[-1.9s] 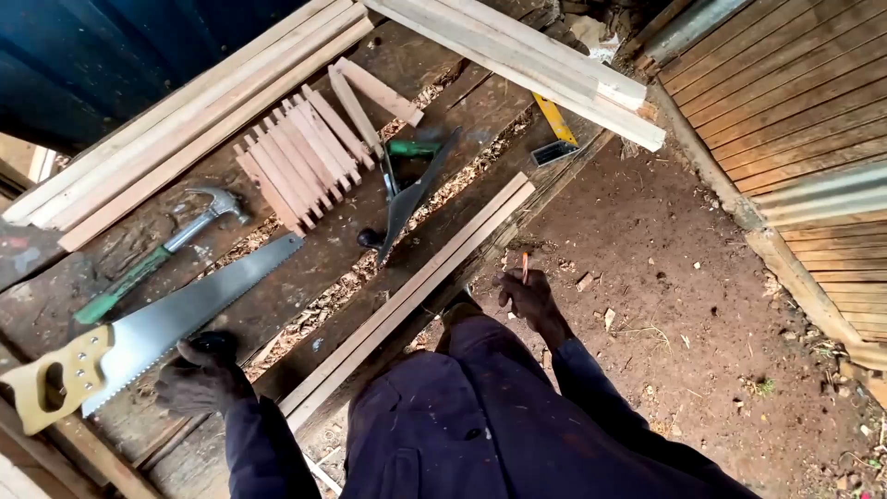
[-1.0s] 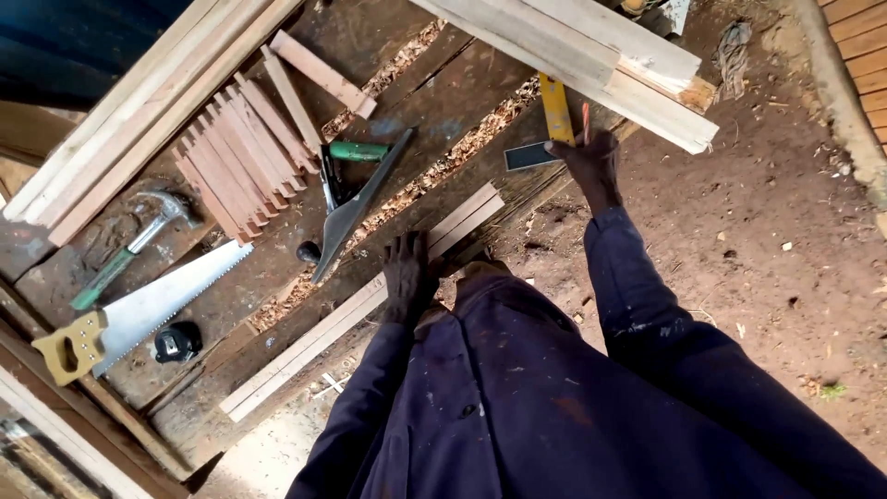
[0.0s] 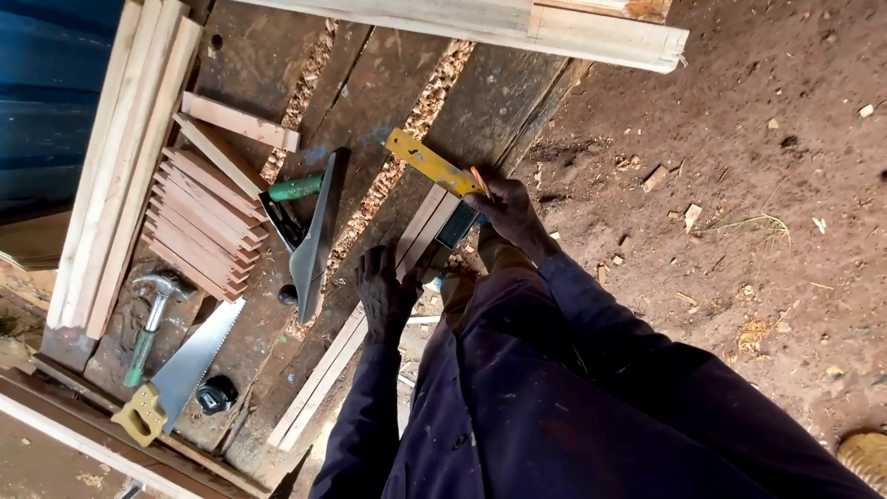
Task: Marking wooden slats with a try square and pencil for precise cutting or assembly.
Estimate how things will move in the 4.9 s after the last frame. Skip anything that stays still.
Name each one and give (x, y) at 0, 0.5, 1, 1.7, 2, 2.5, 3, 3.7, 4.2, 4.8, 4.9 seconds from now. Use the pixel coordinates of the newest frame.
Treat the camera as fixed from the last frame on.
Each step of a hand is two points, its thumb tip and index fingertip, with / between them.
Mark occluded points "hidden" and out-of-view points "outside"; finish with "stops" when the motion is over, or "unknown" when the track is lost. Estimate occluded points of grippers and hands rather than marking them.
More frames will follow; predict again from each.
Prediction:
yellow try square: (438, 169) (436, 166) (435, 165) (433, 166) (435, 188) (412, 199) (410, 192) stops
orange pencil: (480, 180) (480, 179) (481, 179) (481, 180) (496, 193) (472, 199) stops
left hand: (418, 273)/(396, 241) (419, 266)/(401, 237) (419, 265)/(400, 237) (423, 264)/(401, 236) (423, 266)/(401, 240) (421, 267)/(402, 237) (449, 251)/(429, 212) stops
right hand: (471, 199)/(466, 179) (465, 197)/(461, 175) (463, 196)/(462, 167) (459, 197)/(461, 167) (472, 214)/(471, 189) (446, 215)/(455, 215) (440, 212)/(447, 215) (448, 213)/(454, 215) stops

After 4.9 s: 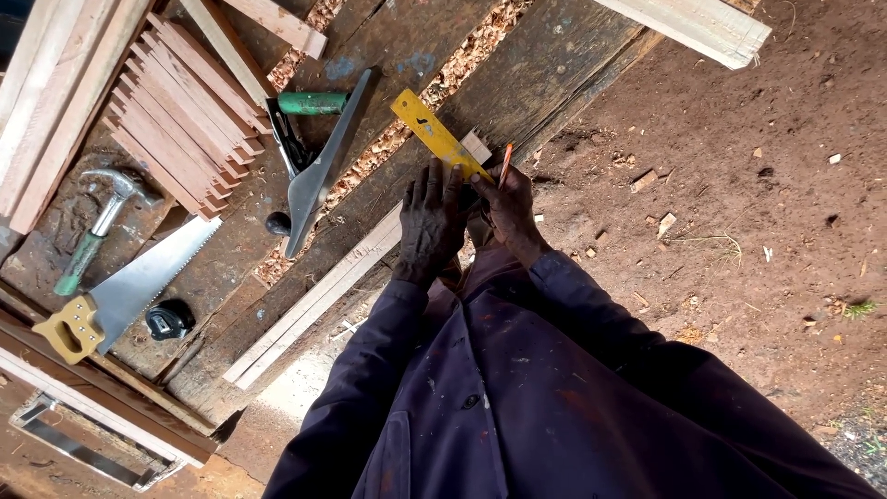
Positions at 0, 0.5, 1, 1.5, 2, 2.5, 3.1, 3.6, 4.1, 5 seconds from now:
yellow try square: (439, 139) (437, 140) (437, 143) (437, 143) (437, 142) (438, 142) (435, 144) (416, 159) (232, 340) (185, 396)
orange pencil: (506, 162) (557, 167) (499, 162) (494, 160) (491, 158) (486, 164) (495, 173) (476, 180) (243, 310) (138, 372)
long pale wooden slat: (366, 266) (356, 275) (348, 277) (345, 281) (343, 281) (338, 286) (349, 279) (334, 295) (306, 339) (287, 357)
long pale wooden slat: (356, 256) (345, 264) (339, 268) (336, 271) (334, 272) (328, 277) (338, 270) (323, 286) (296, 331) (276, 349)
left hand: (471, 214)/(458, 167) (466, 218)/(455, 170) (458, 218)/(456, 170) (458, 224)/(454, 171) (457, 227)/(454, 171) (456, 225)/(453, 170) (457, 218)/(452, 173) (424, 264)/(379, 233) (298, 356)/(277, 350) (265, 355)/(250, 354)
right hand: (474, 173)/(480, 182) (542, 153)/(514, 165) (474, 155)/(467, 147) (468, 156)/(460, 149) (463, 157)/(457, 152) (460, 161)/(453, 152) (483, 187)/(489, 196) (463, 201)/(462, 194) (253, 328)/(253, 321) (156, 379)/(160, 375)

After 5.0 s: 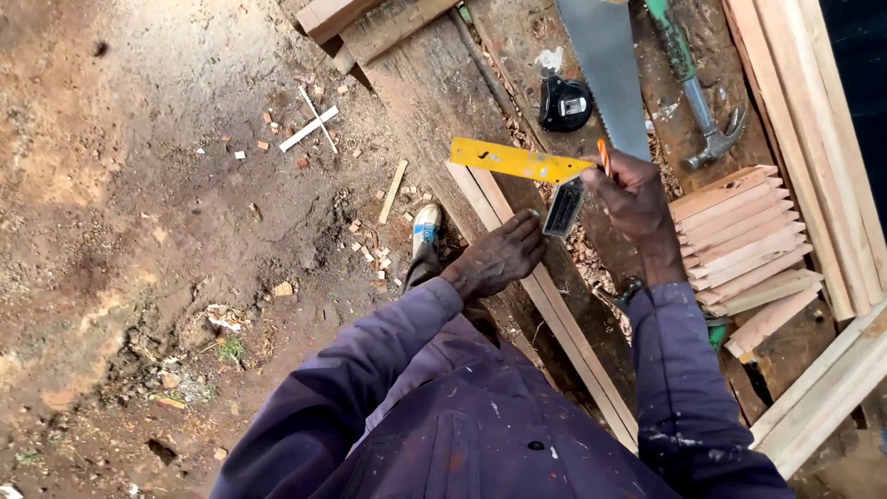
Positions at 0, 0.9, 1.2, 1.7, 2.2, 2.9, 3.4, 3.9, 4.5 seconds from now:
yellow try square: (524, 164) (454, 185) (452, 184) (450, 183) (451, 183) (450, 185) (449, 196) (450, 196) (451, 184)
orange pencil: (604, 157) (505, 134) (510, 134) (510, 134) (510, 134) (531, 119) (472, 144) (469, 148) (504, 133)
long pale wooden slat: (541, 304) (533, 284) (529, 280) (523, 275) stops
long pale wooden slat: (554, 297) (552, 283) (547, 281) (543, 276) (543, 276) (541, 275) (546, 280) (547, 280) (542, 274)
left hand: (528, 256)/(537, 243) (558, 226)/(542, 202) (553, 218)/(538, 205) (554, 219)/(533, 205) (553, 217)/(534, 204) (552, 212)/(535, 204) (535, 212)/(535, 214) (540, 215)/(536, 216) (550, 210)/(535, 208)
right hand: (586, 174)/(576, 162) (492, 149)/(486, 138) (494, 146)/(494, 142) (496, 148)/(497, 142) (494, 147)/(496, 141) (524, 102)/(506, 113) (455, 145)/(455, 156) (453, 153)/(453, 160) (497, 149)/(495, 142)

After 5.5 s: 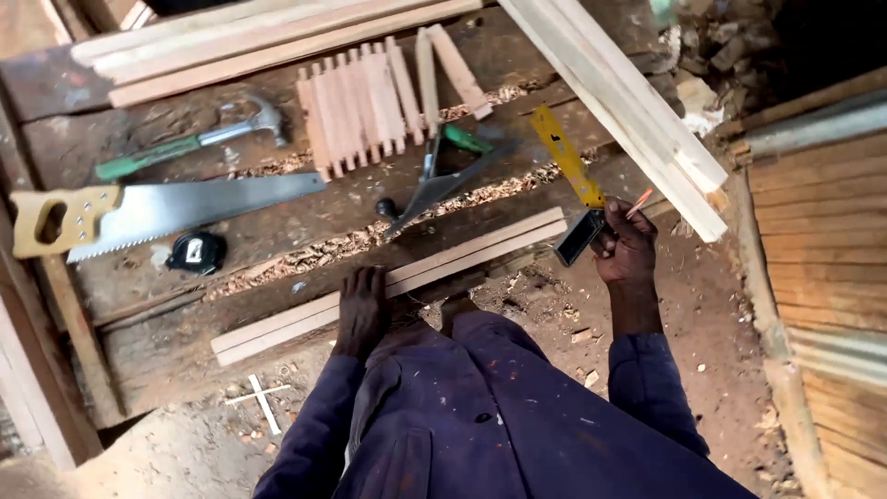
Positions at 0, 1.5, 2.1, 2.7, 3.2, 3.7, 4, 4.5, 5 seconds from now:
yellow try square: (571, 166) (605, 263) (574, 220) (570, 208) (577, 208) (576, 209) (578, 209) (572, 207) (580, 208)
orange pencil: (639, 204) (644, 324) (610, 263) (591, 245) (601, 249) (599, 249) (604, 249) (595, 246) (652, 253)
long pale wooden slat: (395, 288) (403, 297) (453, 284) (589, 231) (588, 235) (587, 237) (583, 237) (518, 258) (504, 261)
long pale wooden slat: (391, 276) (381, 267) (394, 255) stops
left hand: (394, 304)/(384, 270) (427, 292)/(426, 282) (504, 276)/(494, 255) (573, 269)/(584, 238) (573, 270)/(592, 238) (573, 269)/(590, 238) stops
right hand: (609, 204)/(604, 203) (617, 309)/(618, 311) (588, 256)/(590, 255) (572, 239)/(573, 241) (581, 240)/(582, 241) (579, 241)/(579, 241) (584, 241)/(585, 241) (577, 241)/(577, 241) (657, 240)/(623, 242)

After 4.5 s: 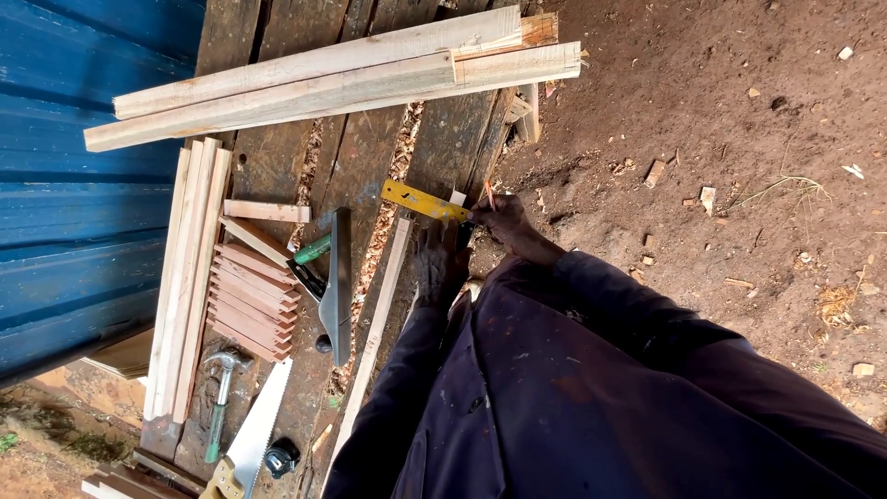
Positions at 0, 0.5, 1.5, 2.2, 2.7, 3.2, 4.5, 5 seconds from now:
yellow try square: (427, 202) (427, 203) (427, 201) (430, 204) (477, 156) (426, 195) (409, 199) (408, 199)
orange pencil: (489, 195) (516, 174) (470, 195) (473, 206) (524, 164) (468, 196) (455, 196) (460, 190)
long pale wooden slat: (414, 302) (408, 315) (401, 338) (400, 338) (400, 339) (402, 335) (400, 318) (399, 325)
left hand: (471, 254)/(455, 221) (471, 252)/(454, 220) (467, 250)/(454, 217) (471, 255)/(450, 221) (414, 330)/(403, 316) (423, 318)/(404, 324) (460, 235)/(437, 210) (459, 235)/(438, 211)
right hand: (468, 211)/(471, 208) (500, 167)/(487, 188) (457, 195)/(452, 196) (462, 224)/(483, 230) (509, 181)/(516, 187) (456, 212)/(466, 217) (448, 214)/(448, 215) (448, 208)/(453, 210)

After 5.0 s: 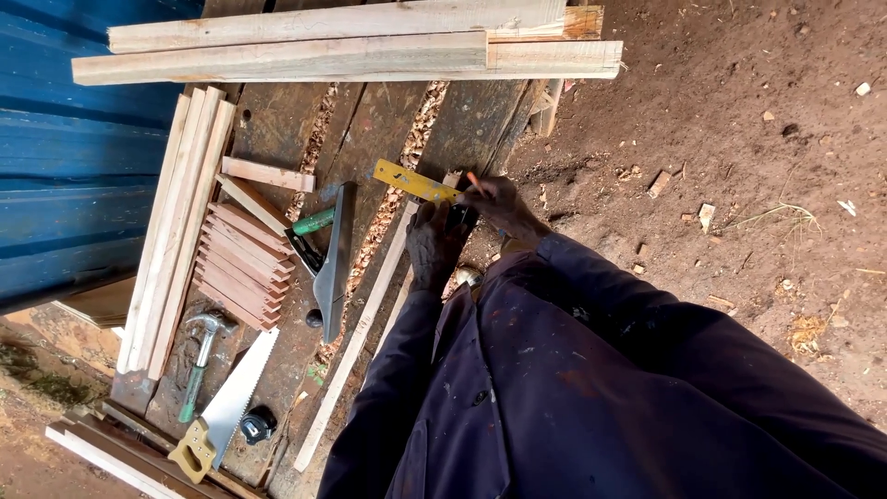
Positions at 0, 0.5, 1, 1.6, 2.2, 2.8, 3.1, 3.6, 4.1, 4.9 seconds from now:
yellow try square: (420, 184) (421, 184) (419, 184) (418, 185) (467, 163) (437, 197) (433, 195) stops
orange pencil: (475, 183) (483, 163) (464, 161) (476, 167) (518, 173) (485, 204) (481, 201) (484, 198) (487, 197) (482, 185)
left hand: (467, 228)/(448, 200) (467, 227)/(448, 200) (468, 227)/(447, 200) (467, 227)/(445, 200) (392, 339)/(383, 329) (407, 319)/(395, 323) (479, 243)/(452, 215) (477, 241)/(461, 210) stops
right hand: (461, 201)/(465, 202) (462, 163)/(460, 172) (450, 174)/(461, 182) (469, 173)/(475, 185) (507, 188)/(508, 191) (473, 217)/(472, 220) (471, 215)/(472, 217) (471, 213)/(471, 214) (474, 212)/(477, 214) (470, 183)/(461, 186)

